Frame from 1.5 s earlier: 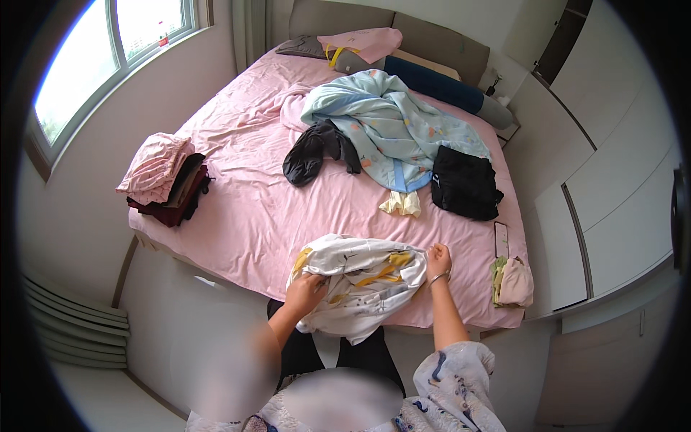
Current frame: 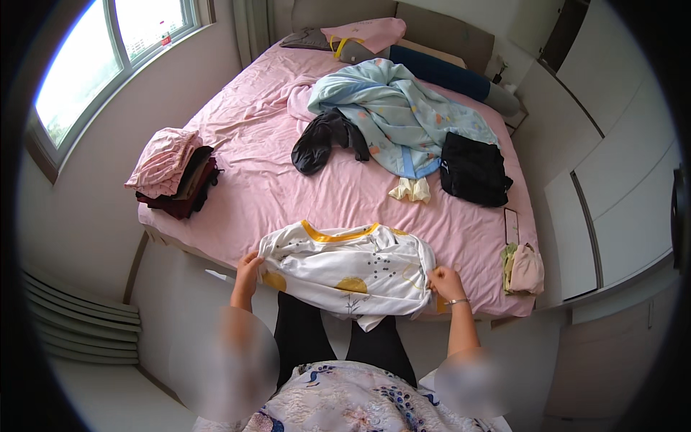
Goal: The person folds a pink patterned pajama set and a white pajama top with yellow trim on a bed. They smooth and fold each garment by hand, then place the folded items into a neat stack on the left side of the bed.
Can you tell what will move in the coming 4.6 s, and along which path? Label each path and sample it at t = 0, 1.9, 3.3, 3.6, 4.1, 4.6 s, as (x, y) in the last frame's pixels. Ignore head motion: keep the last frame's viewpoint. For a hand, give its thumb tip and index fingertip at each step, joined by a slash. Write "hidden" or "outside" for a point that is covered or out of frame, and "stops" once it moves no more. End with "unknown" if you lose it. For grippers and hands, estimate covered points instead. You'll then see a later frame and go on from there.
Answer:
white patterned pajama top with yellow trim: (348, 270) (354, 227) (364, 246) (363, 244) (374, 239) (370, 239)
left hand: (261, 257)/(266, 253) (229, 236)/(237, 233) (275, 276)/(276, 276) (272, 275)/(272, 277) (280, 239)/(282, 235) (281, 244)/(282, 238)
right hand: (428, 275)/(433, 281) (449, 267)/(446, 267) (434, 298)/(435, 298) (404, 293)/(406, 289) (430, 256)/(429, 257) (424, 265)/(425, 262)

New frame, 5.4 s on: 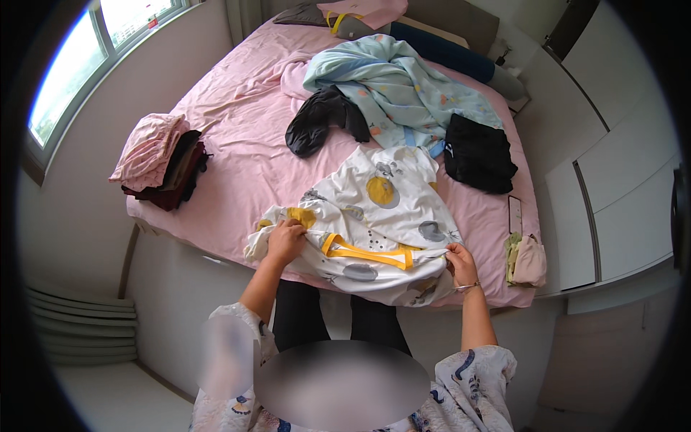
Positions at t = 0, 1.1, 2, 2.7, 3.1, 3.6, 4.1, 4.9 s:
white patterned pajama top with yellow trim: (370, 227) (371, 225) (370, 227) (373, 227) (370, 225) (372, 225) (373, 224) (378, 209)
left hand: (301, 236)/(304, 231) (285, 238)/(283, 235) (289, 245)/(287, 241) (290, 244)/(288, 241) (288, 244)/(286, 241) (288, 244)/(285, 241) (286, 241)/(285, 238) (261, 194)/(260, 193)
right hand: (447, 252)/(446, 249) (422, 250)/(423, 249) (413, 241)/(415, 243) (447, 303)/(452, 303) (408, 242)/(411, 240) (445, 266)/(447, 269) (436, 262)/(441, 260) (458, 261)/(459, 261)

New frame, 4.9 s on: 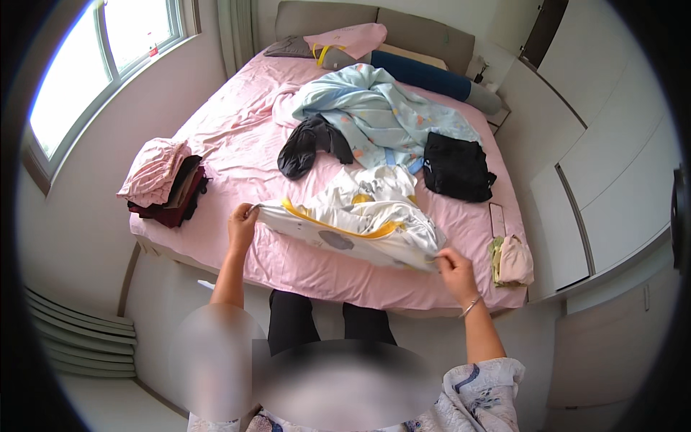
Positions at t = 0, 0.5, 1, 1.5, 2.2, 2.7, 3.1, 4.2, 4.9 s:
white patterned pajama top with yellow trim: (358, 219) (344, 238) (350, 233) (356, 228) (387, 215) (366, 256) (358, 262) (358, 240) (363, 239)
left hand: (256, 212)/(256, 212) (223, 228)/(222, 222) (273, 239)/(277, 232) (285, 261)/(286, 255) (260, 216)/(261, 211) (240, 251)/(253, 249) (291, 242)/(280, 236) (258, 255)/(254, 247) (251, 264)/(260, 260)
right hand: (436, 260)/(437, 260) (373, 291)/(372, 290) (350, 263)/(349, 260) (417, 239)/(422, 237) (516, 222)/(508, 220) (445, 234)/(443, 237) (395, 227)/(397, 216) (461, 277)/(459, 276) (459, 287)/(457, 282)

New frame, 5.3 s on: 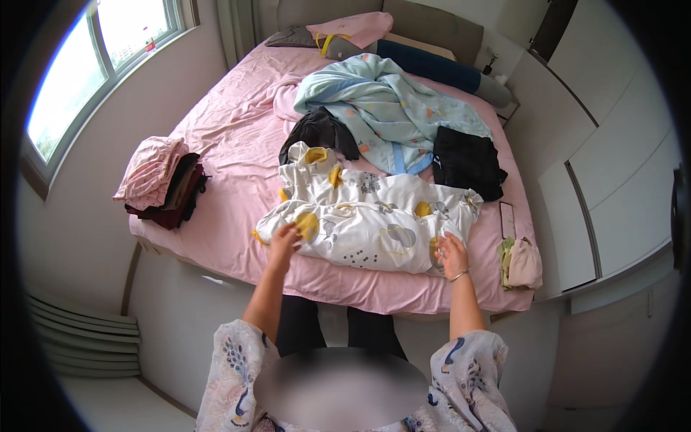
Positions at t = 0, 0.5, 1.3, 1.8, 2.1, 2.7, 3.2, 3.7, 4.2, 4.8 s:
white patterned pajama top with yellow trim: (369, 216) (369, 214) (361, 217) (363, 218) (362, 222) (363, 222) (363, 221) (359, 225) (361, 235) (363, 236)
left hand: (295, 228)/(295, 223) (326, 226)/(327, 218) (332, 285)/(330, 277) (321, 277)/(320, 271) (300, 298)/(299, 295) (282, 280)/(285, 277) (302, 282)/(299, 275) (323, 291)/(317, 284) (263, 298)/(258, 299) (273, 341)/(272, 339)
right hand: (449, 238)/(447, 234) (395, 245)/(392, 244) (348, 254)/(352, 251) (361, 261)/(362, 258) (345, 259)/(347, 255) (355, 257)/(352, 258) (340, 275)/(348, 273) (342, 276)/(341, 280) (348, 325)/(348, 323) (316, 314)/(324, 305)

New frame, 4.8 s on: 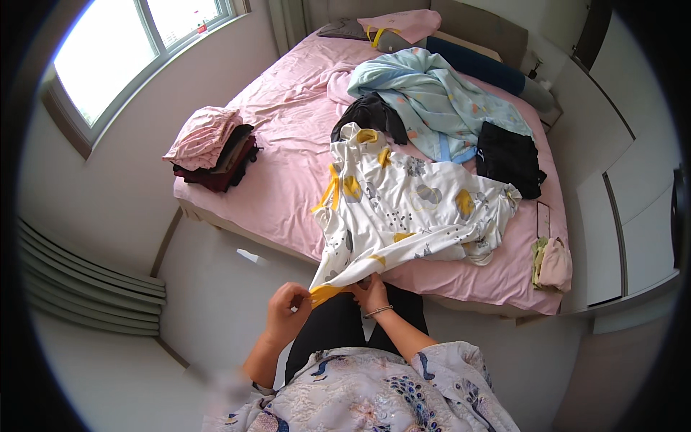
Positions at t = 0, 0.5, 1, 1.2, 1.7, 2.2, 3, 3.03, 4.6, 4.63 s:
white patterned pajama top with yellow trim: (406, 210) (403, 225) (404, 226) (400, 226) (406, 218) (402, 216) (402, 216) (403, 216) (429, 236) (429, 235)
left hand: (306, 300)/(306, 296) (314, 253)/(311, 243) (305, 235)/(297, 236) (271, 228)/(270, 232) (409, 257)/(409, 240) (427, 271)/(424, 259) (406, 270)/(411, 264) (406, 271)/(412, 264) (416, 305)/(417, 303) (415, 304)/(417, 301)
right hand: (351, 283)/(360, 277) (358, 328)/(354, 324) (487, 260)/(484, 265) (474, 250)/(478, 254) (465, 252)/(470, 256) (460, 247)/(465, 246) (504, 234)/(500, 240) (499, 236)/(496, 243) (539, 326)/(537, 330) (536, 324)/(535, 327)

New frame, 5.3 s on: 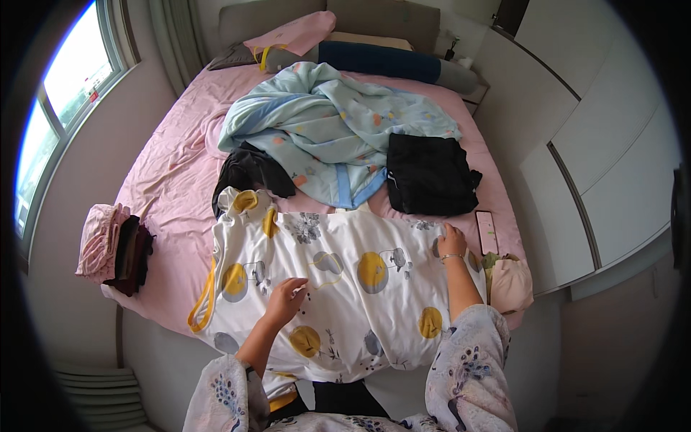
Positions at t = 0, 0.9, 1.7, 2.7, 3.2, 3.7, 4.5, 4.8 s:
white patterned pajama top with yellow trim: (335, 292) (337, 298) (337, 296) (312, 307) (325, 292) (333, 285) (319, 283) (318, 282)
left hand: (307, 292)/(309, 283) (354, 280)/(358, 264) (358, 248)/(367, 235) (320, 305)/(323, 298) (335, 252)/(334, 248) (257, 225)/(247, 213) (221, 205)/(215, 202) (242, 194)/(239, 194)
right hand: (445, 236)/(446, 228) (415, 269)/(424, 267) (464, 295)/(455, 287) (452, 313)/(449, 318) (538, 236)/(531, 240) (492, 213)/(496, 209) (361, 280)/(365, 265) (360, 283)/(363, 267)

